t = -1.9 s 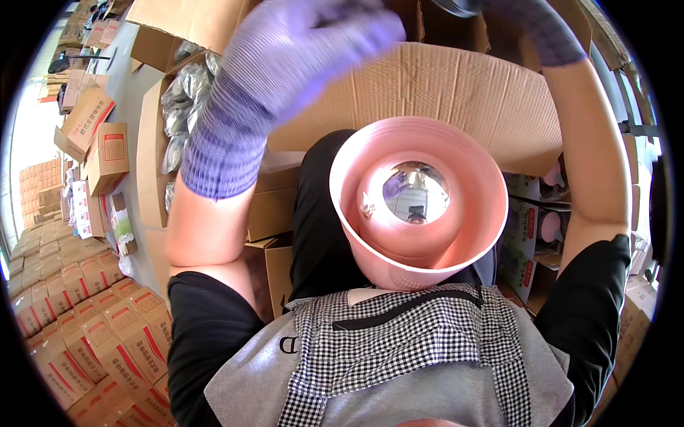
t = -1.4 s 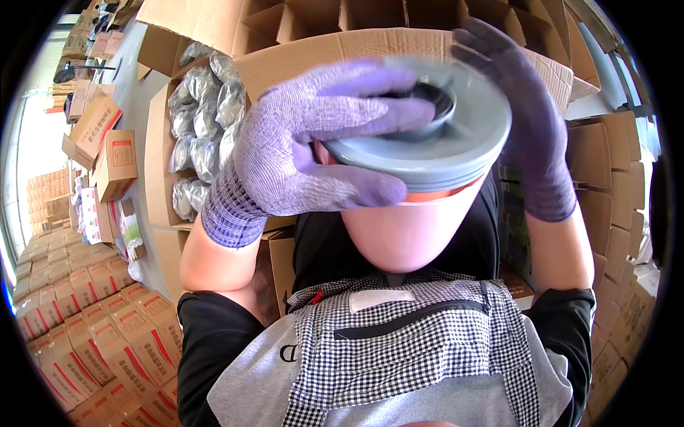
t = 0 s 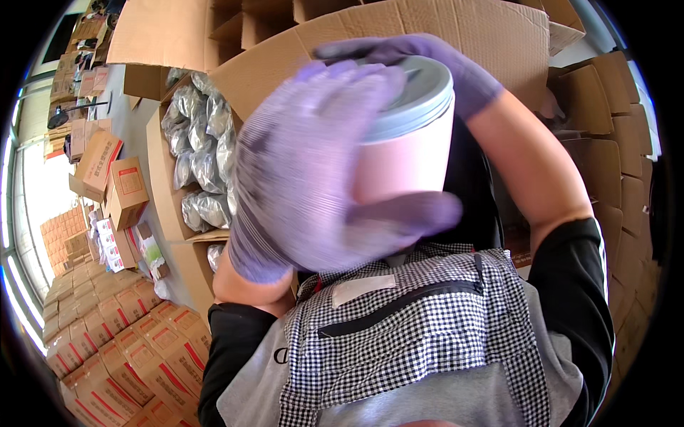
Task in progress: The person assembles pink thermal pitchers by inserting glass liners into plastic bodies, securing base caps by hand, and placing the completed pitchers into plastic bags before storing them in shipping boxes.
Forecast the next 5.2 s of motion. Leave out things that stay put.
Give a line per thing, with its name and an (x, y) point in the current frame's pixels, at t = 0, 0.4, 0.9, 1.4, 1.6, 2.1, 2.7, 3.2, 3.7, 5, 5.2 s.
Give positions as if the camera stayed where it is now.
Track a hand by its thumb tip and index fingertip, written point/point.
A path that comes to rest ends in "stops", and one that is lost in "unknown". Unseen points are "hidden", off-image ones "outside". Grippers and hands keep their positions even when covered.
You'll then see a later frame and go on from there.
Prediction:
pink pitcher body: (401, 171) (371, 202) (301, 161) (366, 174) (365, 179) (346, 193) (340, 205) (337, 188) (357, 205) (439, 247) (444, 241)
gray base cap: (411, 94) (348, 107) (314, 100) (346, 84) (348, 81) (313, 111) (318, 95) (311, 89) (335, 102) (512, 263) (523, 271)
left hand: (446, 213)/(384, 76) (256, 86)/(292, 38) (533, 222)/(448, 58) (246, 97)/(265, 53) (267, 113)/(286, 41) (241, 136)/(262, 57) (251, 188)/(263, 94) (247, 174)/(267, 85) (346, 225)/(294, 100) (383, 183)/(384, 166) (391, 172)/(396, 157)
right hand: (360, 52)/(329, 66) (411, 4)/outside (328, 51)/(294, 65) (405, 22)/(333, 38) (410, 27)/(345, 22) (417, 48)/(333, 59) (384, 30)/(302, 56) (390, 10)/(311, 53) (412, 17)/(347, 35) (523, 259)/(520, 246) (532, 277)/(531, 264)

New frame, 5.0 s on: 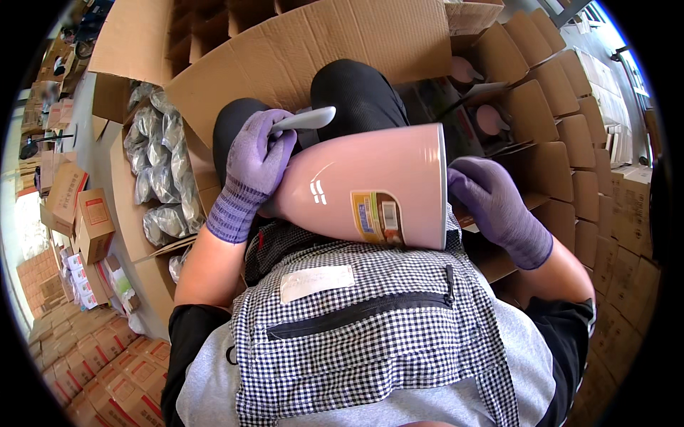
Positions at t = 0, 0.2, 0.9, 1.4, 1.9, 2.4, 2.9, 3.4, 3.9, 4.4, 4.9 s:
pink pitcher body: (358, 187) (362, 181) (332, 211) (343, 208) (310, 136) (263, 229) (253, 222) (271, 217) (287, 202) (252, 221) (222, 200)
gray base cap: (442, 187) (451, 181) (408, 195) (433, 179) hidden hidden hidden hidden hidden hidden hidden
pink pitcher lid: hidden hidden hidden hidden (248, 219) (347, 204) (294, 208) (309, 230) (293, 228) (538, 73) (452, 82)
left hand: (291, 132)/(290, 116) (303, 127)/(307, 115) (274, 153)/(278, 141) (268, 160)/(269, 152) (237, 154)/(235, 111) (223, 198)/(205, 180) (227, 210)/(227, 200) (243, 214)/(232, 214) (264, 213)/(253, 186) (220, 231)/(205, 232) (154, 242)/(166, 223)
right hand: (452, 175)/(448, 170) (468, 190)/(455, 166) (417, 210)/(403, 172) (433, 198)/(417, 170) (406, 71)/(392, 62) (275, 53)/(280, 61) (321, 234)/(281, 197) (350, 238)/(287, 150) (336, 233)/(255, 162) unknown

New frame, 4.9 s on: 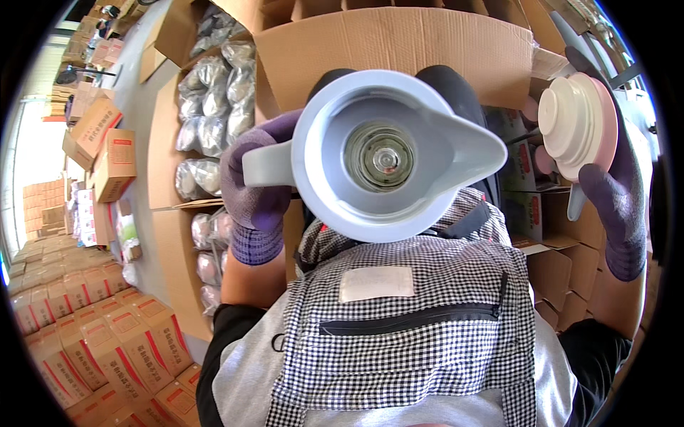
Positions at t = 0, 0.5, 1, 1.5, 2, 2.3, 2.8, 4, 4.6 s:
pink pitcher body: (379, 155) (374, 175) (462, 171) (453, 164) (462, 172) (458, 162) (457, 164) (361, 44) (396, 108)
pink pitcher lid: (577, 126) (584, 111) (514, 202) (488, 203) (512, 202) (504, 200) (524, 197) (392, 169) hidden
left hand: (273, 178)/(282, 164) (272, 185)/(280, 178) (400, 207)/(373, 194) (415, 222)/(399, 186) (414, 227)/(399, 192) (422, 231)/(408, 202) (423, 232)/(413, 200) (428, 137)/(426, 126) (391, 183)/(325, 72)
right hand: (569, 182)/(576, 80) (507, 200)/(502, 101) (490, 237)/(473, 185) (485, 229)/(466, 195) (500, 240)/(469, 186) (502, 257)/(501, 139) (525, 200)/(522, 174) (474, 163)/(466, 136) (421, 25)/(406, 15)

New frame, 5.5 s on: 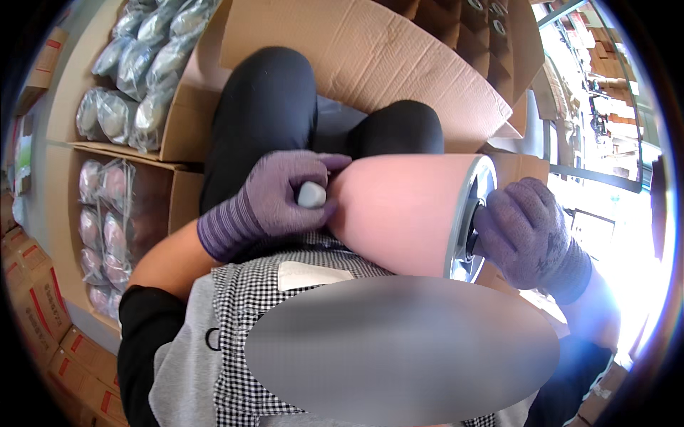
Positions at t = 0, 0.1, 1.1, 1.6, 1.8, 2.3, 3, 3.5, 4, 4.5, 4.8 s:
pink pitcher body: (401, 213) (400, 253) (374, 195) (405, 118) (390, 144) (408, 145) (352, 129) (420, 182) (407, 142) (370, 142) (367, 148)
gray base cap: (472, 219) (469, 261) hidden hidden hidden (447, 91) (413, 97) (434, 177) (431, 72) hidden hidden
clear plastic bag: hidden hidden (131, 361) (160, 321) (151, 337) outside (528, 6) (488, 113) (503, 144) (468, 233) (458, 339)
left hand: (328, 214)/(313, 198) (327, 246)/(313, 233) (201, 176)/(202, 154) (156, 321)/(150, 321) (142, 338)/(142, 332) unknown
right hand: (480, 242)/(478, 229) (469, 285)/(467, 274) (499, 169)/(455, 131) (500, 109)/(492, 91) (492, 96)/(479, 81) (442, 69)/outside (493, 31)/(515, 38) (503, 242)/(505, 209) (411, 260)/(416, 237) (383, 297)/(377, 285) (399, 276)/(406, 252)

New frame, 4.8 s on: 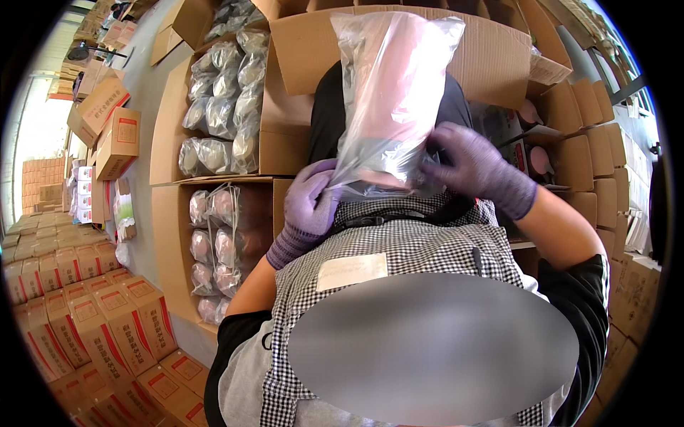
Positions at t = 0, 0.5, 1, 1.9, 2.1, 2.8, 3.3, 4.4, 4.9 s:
pink pitcher body: (393, 101) (349, 72) (372, 127) (373, 169) (404, 117) (610, 213) (540, 228) hidden hidden
pink pitcher lid: (383, 179) (290, 70) (329, 62) hidden hidden (639, 190) (551, 225) hidden hidden
clear plastic bag: (393, 101) (366, 79) (413, 111) (535, 126) (600, 142) (609, 211) (549, 227) hidden hidden
pink pitcher body: hidden hidden hidden hidden hidden hidden hidden (264, 294) (298, 79)
left hand: (344, 192)/(335, 173) (281, 128)/(281, 107) (357, 180)/(375, 142) (366, 149)/(371, 105) (337, 128)/(325, 63) (501, 64)/(491, 35) (389, 97)/(393, 77) (254, 307)/(233, 310) (290, 194)/(209, 137)
right hand: (431, 169)/(435, 153) (424, 18)/(405, 28) (441, 126)/(447, 116) (436, 146)/(447, 107) (385, 132)/(452, 5) (643, 214)/(645, 199) (563, 225)/(564, 222) (435, 111)/(419, 98) outside

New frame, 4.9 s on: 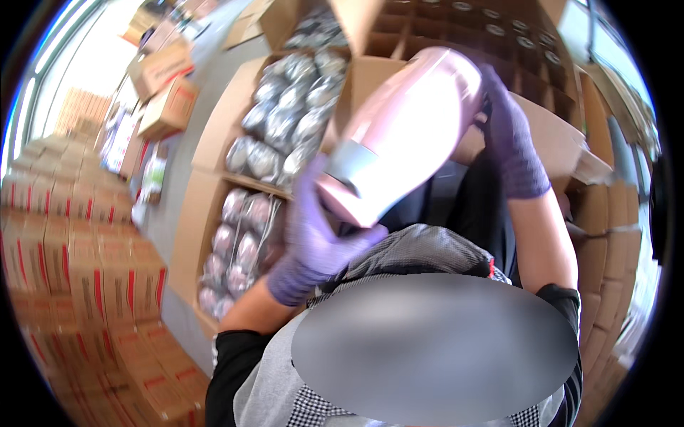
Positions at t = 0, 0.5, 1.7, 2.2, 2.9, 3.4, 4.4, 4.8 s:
pink pitcher body: (404, 133) (469, 152) (487, 128) (487, 128) (495, 105) (502, 110) (555, 193) (519, 220)
gray base cap: hidden (470, 116) (473, 56) stops
silver glass liner: hidden (501, 27) (501, 27) (501, 27) (493, 24) outside (578, 205) hidden
left hand: (375, 231)/(321, 156) (463, 133)/(444, 72) (486, 48)/(485, 41) (465, 29)/(467, 29) (497, 28)/(493, 20) outside (530, 231)/(531, 148) (512, 194)/(511, 143)
right hand: (485, 76)/(471, 75) (502, 114)/(503, 112) (491, 57)/(495, 47) (517, 52)/(499, 68) (511, 76)/(491, 78) (537, 83)/(525, 71) (610, 232)/(595, 209) (557, 243)/(553, 217)

